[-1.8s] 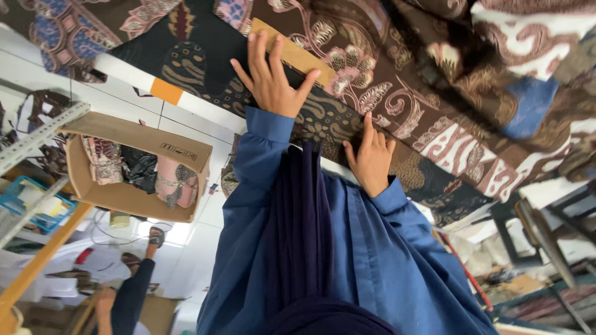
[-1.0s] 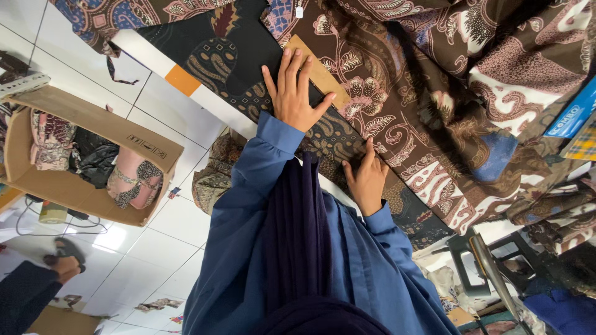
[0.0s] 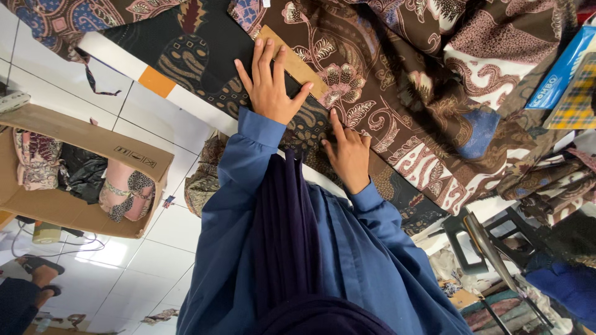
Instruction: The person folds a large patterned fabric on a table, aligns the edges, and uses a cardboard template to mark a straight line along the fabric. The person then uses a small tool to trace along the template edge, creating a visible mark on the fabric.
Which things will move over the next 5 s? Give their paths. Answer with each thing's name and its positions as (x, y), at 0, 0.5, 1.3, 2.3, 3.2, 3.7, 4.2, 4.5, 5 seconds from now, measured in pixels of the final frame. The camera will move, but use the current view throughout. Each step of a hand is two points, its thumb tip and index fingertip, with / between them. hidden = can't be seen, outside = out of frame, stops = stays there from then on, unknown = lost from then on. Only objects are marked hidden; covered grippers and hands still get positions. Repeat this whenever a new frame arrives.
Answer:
brown cardboard strip template: (293, 62) (290, 60) (285, 56) (284, 54) (285, 54) (282, 55) (285, 56) stops
right hand: (324, 142)/(336, 109) (343, 130)/(353, 117) (306, 50)/(295, 40) (272, 18)/(271, 8) (273, 17)/(274, 13) (265, 16)/(266, 12) (301, 62)/(303, 60) (318, 78)/(321, 75) (321, 75)/(324, 72)

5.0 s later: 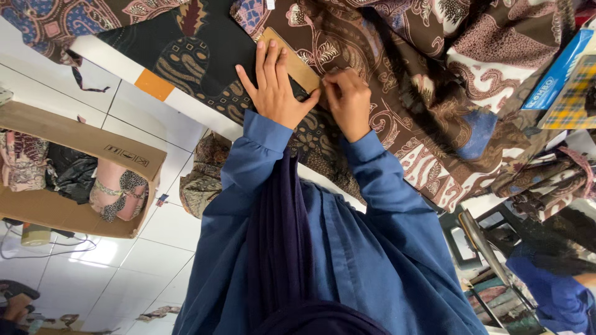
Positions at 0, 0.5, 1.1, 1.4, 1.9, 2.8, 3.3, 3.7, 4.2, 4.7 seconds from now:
brown cardboard strip template: (292, 61) (303, 55) (327, 58) (352, 75) (361, 81) (360, 82) (361, 79) (358, 77) stops
small white tailor's chalk: hidden hidden hidden hidden hidden hidden (397, 99) (406, 94) (416, 87) (427, 80)
left hand: (318, 90)/(281, 48) (329, 79)/(291, 39) (349, 83)/(318, 44) (371, 97)/(343, 62) (379, 101)/(355, 69) (379, 102)/(352, 68) (379, 99)/(354, 67) (379, 95)/(353, 65) (378, 92)/(351, 65) (381, 89)/(351, 61)
right hand: (327, 81)/(330, 79) (390, 122)/(391, 120) (382, 151)/(385, 150) (383, 155)/(388, 153) (383, 156)/(388, 153) (396, 145)/(400, 145) (400, 102)/(403, 98) (394, 102)/(399, 99) (391, 91)/(396, 88) (431, 78)/(433, 78)

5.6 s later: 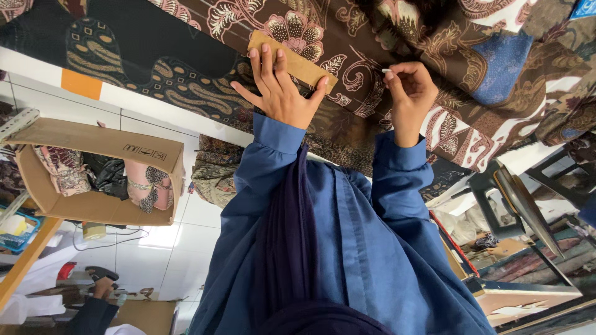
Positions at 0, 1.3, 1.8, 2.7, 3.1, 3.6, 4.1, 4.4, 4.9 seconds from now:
brown cardboard strip template: (293, 62) (288, 61) (287, 58) (266, 47) (264, 47) (266, 46) (281, 54) (275, 50) (284, 53)
small white tailor's chalk: (386, 72) hidden hidden hidden hidden hidden (262, 30) (267, 24) (275, 16)
left hand: (326, 77)/(278, 51) (325, 73)/(275, 51) (322, 72)/(277, 49) (307, 69)/(267, 46) (310, 70)/(268, 45) (315, 77)/(277, 49) (323, 75)/(274, 49) (319, 75)/(276, 50) (312, 70)/(271, 47)
right hand: (389, 71)/(393, 71) (336, 76)/(339, 74) (325, 71)/(329, 68) (265, 41)/(264, 36) (260, 36)/(258, 33) (248, 27)/(245, 21) (265, 28)/(264, 24) (252, 24)/(250, 20) (278, 13)/(279, 10)

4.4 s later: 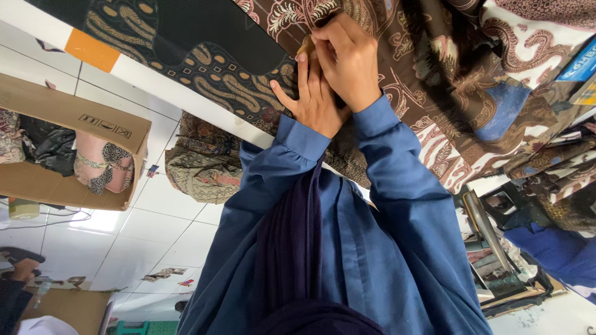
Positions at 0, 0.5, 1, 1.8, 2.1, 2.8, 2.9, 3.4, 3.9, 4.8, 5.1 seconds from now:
brown cardboard strip template: (317, 60) (332, 67) (312, 53) (326, 74) (328, 71) (328, 69) (328, 69) (330, 70) (338, 69) (341, 72) (342, 72)
small white tailor's chalk: (332, 40) (339, 31) (347, 31) (356, 25) (351, 26) (345, 27) (345, 27) (372, 33) (430, 76) hidden hidden
left hand: (356, 93)/(320, 60) (355, 89)/(320, 59) (341, 76)/(298, 40) (347, 97)/(315, 63) (348, 92)/(316, 58) (348, 91)/(317, 56) (348, 90)/(317, 57) (350, 91)/(318, 57) (359, 90)/(326, 56) (363, 89)/(331, 58) (364, 88)/(330, 58)
right hand: (318, 37)/(320, 34) (343, 29)/(346, 28) (352, 30)/(356, 28) (361, 23)/(364, 19) (357, 24)/(360, 21) (350, 25)/(353, 21) (351, 25)/(354, 21) (379, 31)/(383, 28) (432, 76)/(437, 76) (381, 136)/(377, 114) (378, 137)/(378, 108)

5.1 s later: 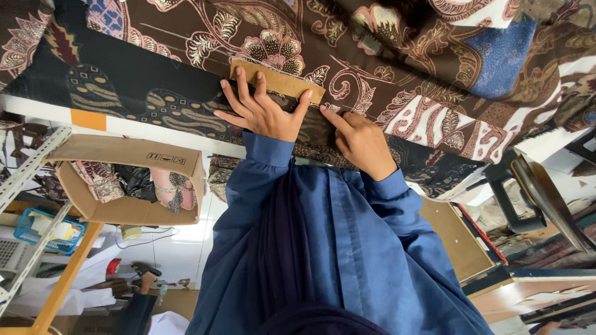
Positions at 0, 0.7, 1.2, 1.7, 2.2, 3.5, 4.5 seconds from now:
small white tailor's chalk: hidden (331, 115) (316, 100) (313, 98) (322, 100) (336, 107) (314, 83)
right hand: (339, 134)/(324, 107) (332, 117)/(326, 97) (318, 100)/(314, 92) (317, 99)/(314, 91) (329, 97)/(325, 90) (340, 108)/(340, 101) (319, 84)/(319, 79)

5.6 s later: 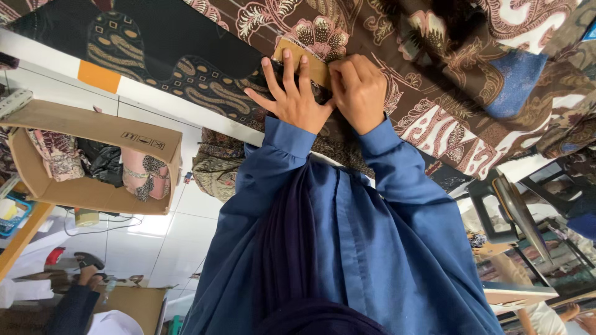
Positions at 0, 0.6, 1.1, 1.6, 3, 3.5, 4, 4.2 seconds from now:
brown cardboard strip template: (307, 63) (295, 61) (293, 57) (295, 55) (323, 71) (324, 75) (332, 79) (334, 79)
left hand: (333, 90)/(302, 58) (322, 82)/(298, 59) (334, 85)/(297, 56) (337, 86)/(297, 53) (344, 88)/(309, 64) (359, 88)/(310, 58) (363, 92)/(318, 65) (365, 92)/(320, 66)
right hand: (335, 70)/(337, 69) (302, 56)/(304, 53) (295, 48)/(294, 44) (292, 42)/(291, 37) (413, 133)/(416, 114) (408, 133)/(410, 119) (383, 150)/(396, 117) (384, 151)/(397, 118)

